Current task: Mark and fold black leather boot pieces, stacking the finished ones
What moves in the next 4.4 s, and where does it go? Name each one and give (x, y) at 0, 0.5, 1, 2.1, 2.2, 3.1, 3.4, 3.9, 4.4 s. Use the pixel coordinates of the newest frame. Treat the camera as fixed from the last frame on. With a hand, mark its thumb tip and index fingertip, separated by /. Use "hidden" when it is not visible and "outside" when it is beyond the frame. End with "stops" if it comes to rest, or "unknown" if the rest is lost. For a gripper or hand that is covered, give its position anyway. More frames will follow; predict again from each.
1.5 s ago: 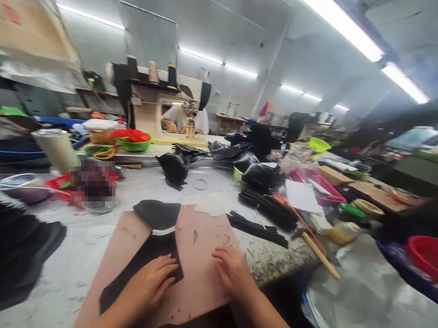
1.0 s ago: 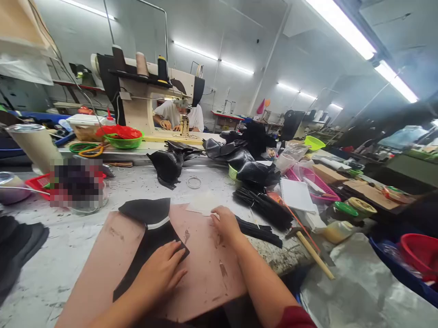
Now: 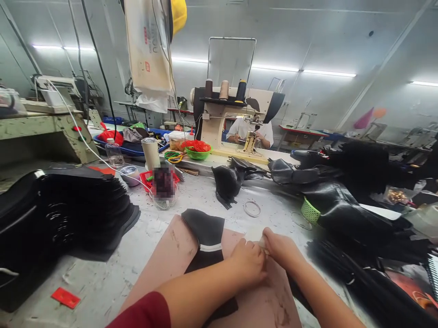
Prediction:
black leather boot piece: (208, 249) (208, 249) (208, 249) (208, 249) (208, 249) (208, 249) (208, 249) (208, 249) (210, 261)
large white reinforcement patch: (259, 239) (299, 194) (272, 248) (308, 269) (301, 268) outside (185, 323) outside (175, 319)
left hand: (272, 279)/(261, 257) (271, 280)/(260, 258) (265, 252)/(265, 254) (257, 261)/(266, 246) (262, 268)/(268, 256) outside outside outside outside
right hand: (267, 236)/(265, 240) (314, 194)/(310, 195) (287, 248)/(283, 247) (315, 279)/(324, 287) (304, 280)/(311, 285) outside/(205, 320) outside/(221, 301) (188, 327)/(192, 310) (200, 315)/(202, 312)

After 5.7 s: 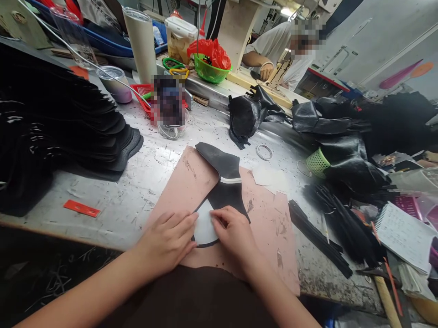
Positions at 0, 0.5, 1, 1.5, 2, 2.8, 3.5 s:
black leather boot piece: (227, 190) (226, 186) (217, 189) (196, 209) (181, 205) (189, 209) (186, 211)
large white reinforcement patch: (205, 226) (205, 227) (131, 188) stops
small white reinforcement patch: hidden hidden (255, 171) (261, 177) (232, 194) (223, 195) (223, 195)
left hand: (194, 236)/(197, 227) (199, 212)/(202, 214) (229, 200)/(229, 190) (206, 227)/(207, 226) (239, 196)/(235, 198) (208, 185)/(208, 183) (208, 187)/(205, 183)
right hand: (215, 217)/(209, 214) (208, 237)/(209, 221) (262, 165)/(263, 162) (273, 170)/(273, 172) (242, 211)/(238, 209) (234, 199)/(228, 198) (234, 201)/(227, 200)

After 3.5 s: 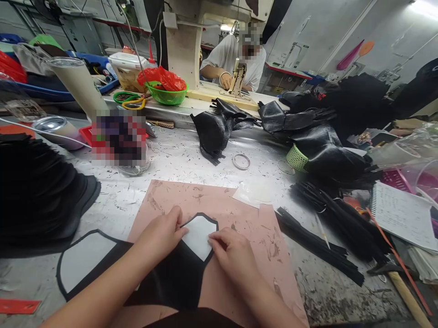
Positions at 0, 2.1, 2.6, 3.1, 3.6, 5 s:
black leather boot piece: (151, 278) (176, 201) (164, 204) stops
small white reinforcement patch: (199, 236) (199, 179) stops
black zipper strip: hidden hidden (317, 234) (318, 237) (324, 231) outside
left hand: (182, 227)/(177, 226) (200, 174)/(196, 171) (292, 220)/(297, 219) (299, 222)/(294, 215) (293, 229)/(297, 230) (304, 223)/(313, 213)
right hand: (213, 239)/(206, 240) (330, 225)/(325, 219) (299, 223)/(299, 221) (302, 226)/(302, 226) (328, 246)/(323, 235) outside

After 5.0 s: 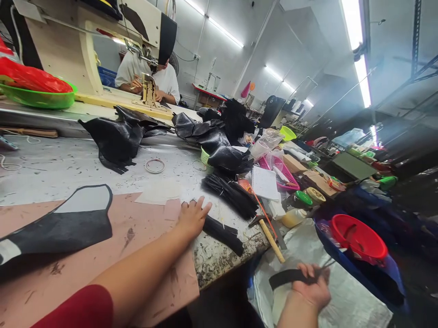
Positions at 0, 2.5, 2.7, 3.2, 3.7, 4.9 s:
black leather boot piece: (38, 237) (38, 237) (38, 237) (13, 214) (69, 209) (103, 278)
black zipper strip: (293, 277) (109, 327) outside outside outside outside
right hand: (322, 261)/(320, 261) (169, 256)/(165, 252) outside outside outside/(28, 285) unknown

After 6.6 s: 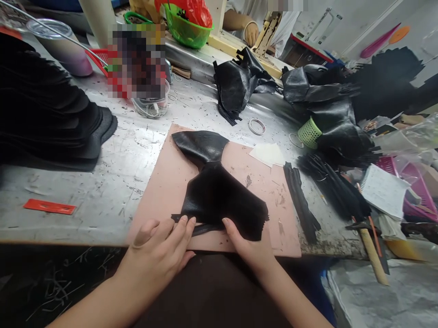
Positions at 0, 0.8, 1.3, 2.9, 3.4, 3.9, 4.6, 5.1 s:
black leather boot piece: (216, 180) (217, 180) (217, 182) (202, 205) (200, 202) (199, 197) (197, 194) (197, 186)
black zipper strip: (209, 226) (211, 226) (215, 227) (149, 245) (150, 241) (154, 243) (156, 237) (155, 227)
left hand: (191, 242)/(195, 222) (201, 242)/(199, 221) (199, 238)/(205, 220) (184, 233)/(186, 228) (185, 228)/(187, 219) (197, 236)/(192, 259) (207, 239)/(194, 258) (207, 220)/(200, 201)
right hand: (226, 217)/(228, 202) (226, 223)/(226, 220) (228, 224)/(229, 224) (203, 249)/(200, 239) unknown

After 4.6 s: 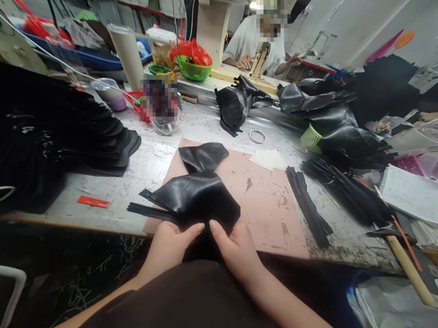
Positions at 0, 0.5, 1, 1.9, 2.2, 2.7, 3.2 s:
black zipper strip: (168, 215) (168, 207) (169, 204) (171, 204) (172, 206) (171, 208) (169, 208)
left hand: (208, 225)/(196, 237) (206, 206)/(203, 196) (205, 204)/(204, 199) (209, 213)/(204, 219) (216, 216)/(208, 207) (213, 212)/(207, 207) (209, 216)/(200, 212)
right hand: (212, 221)/(206, 220) (212, 206)/(208, 206) (214, 210)/(209, 210) (217, 212)/(213, 214) (216, 212)/(213, 216) (218, 221)/(213, 217) (221, 221)/(221, 222)

